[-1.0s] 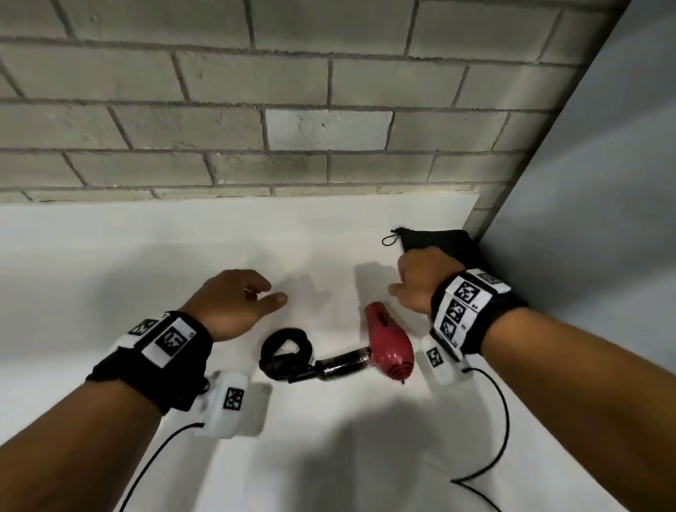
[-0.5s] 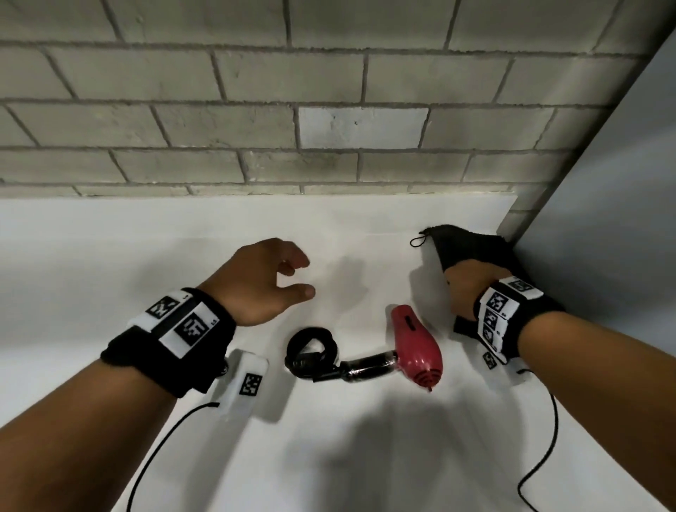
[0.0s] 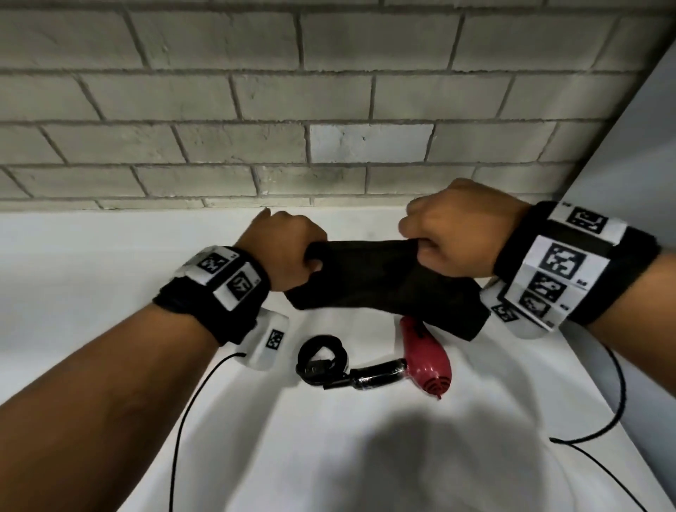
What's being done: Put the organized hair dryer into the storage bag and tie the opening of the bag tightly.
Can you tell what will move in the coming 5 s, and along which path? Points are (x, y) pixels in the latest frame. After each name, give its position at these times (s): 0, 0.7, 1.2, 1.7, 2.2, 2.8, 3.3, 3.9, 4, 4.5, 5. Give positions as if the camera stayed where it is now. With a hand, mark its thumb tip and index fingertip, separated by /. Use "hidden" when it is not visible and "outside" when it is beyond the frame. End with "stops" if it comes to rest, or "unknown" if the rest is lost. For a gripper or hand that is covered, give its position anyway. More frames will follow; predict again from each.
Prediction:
black drawstring bag: (382, 281) (345, 231) (304, 276) (294, 261) (284, 242) (320, 276) (328, 290) (342, 293) (343, 291) (369, 284) (353, 275)
red hair dryer with coiled black cord: (417, 361) (417, 361) (417, 361) (417, 361) (417, 361) (417, 361) (405, 322) (409, 291) (414, 293) (377, 337) (413, 362)
left hand: (320, 261)/(320, 259) (305, 235)/(305, 237) (320, 245)/(315, 210) (282, 223)/(275, 195) (249, 219)/(278, 179) (296, 261)/(334, 223) (301, 276)/(341, 239) (317, 283)/(352, 243) (321, 283)/(354, 242) (336, 304)/(390, 262) (377, 364)/(429, 294)
right hand: (424, 244)/(428, 247) (351, 160)/(358, 150) (281, 218)/(304, 235) (315, 225)/(317, 230) (328, 268)/(325, 281) (313, 414)/(326, 366) (360, 393)/(388, 362) (418, 348)/(427, 333) (428, 356)/(429, 353) (463, 430)/(445, 401) (418, 366)/(415, 355)

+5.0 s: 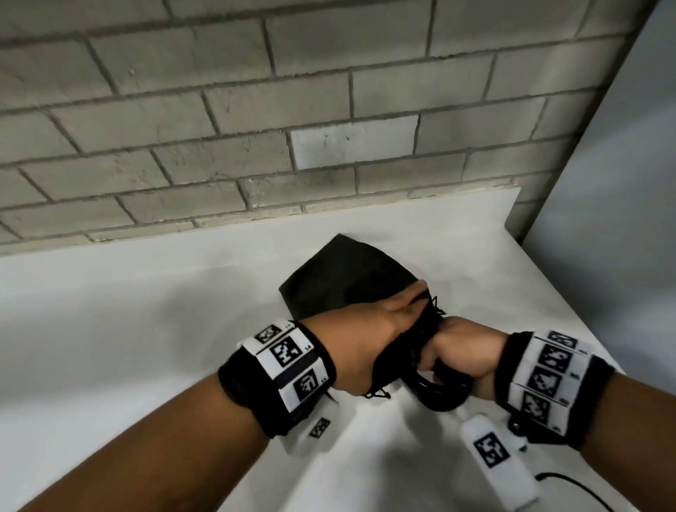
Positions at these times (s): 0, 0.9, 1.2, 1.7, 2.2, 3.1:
black drawstring bag: (351, 283) (369, 294) (369, 293) (365, 285) (418, 255) (523, 261)
left hand: (387, 373)/(433, 294) (365, 367)/(432, 314) (357, 358)/(375, 349) (388, 392)/(356, 376) (354, 259)/(335, 275) (459, 206)/(456, 219)
right hand: (430, 369)/(426, 359) (421, 358)/(416, 350) (456, 309)/(427, 272) (442, 285)/(414, 278) (481, 210)/(494, 215) (578, 172)/(587, 172)

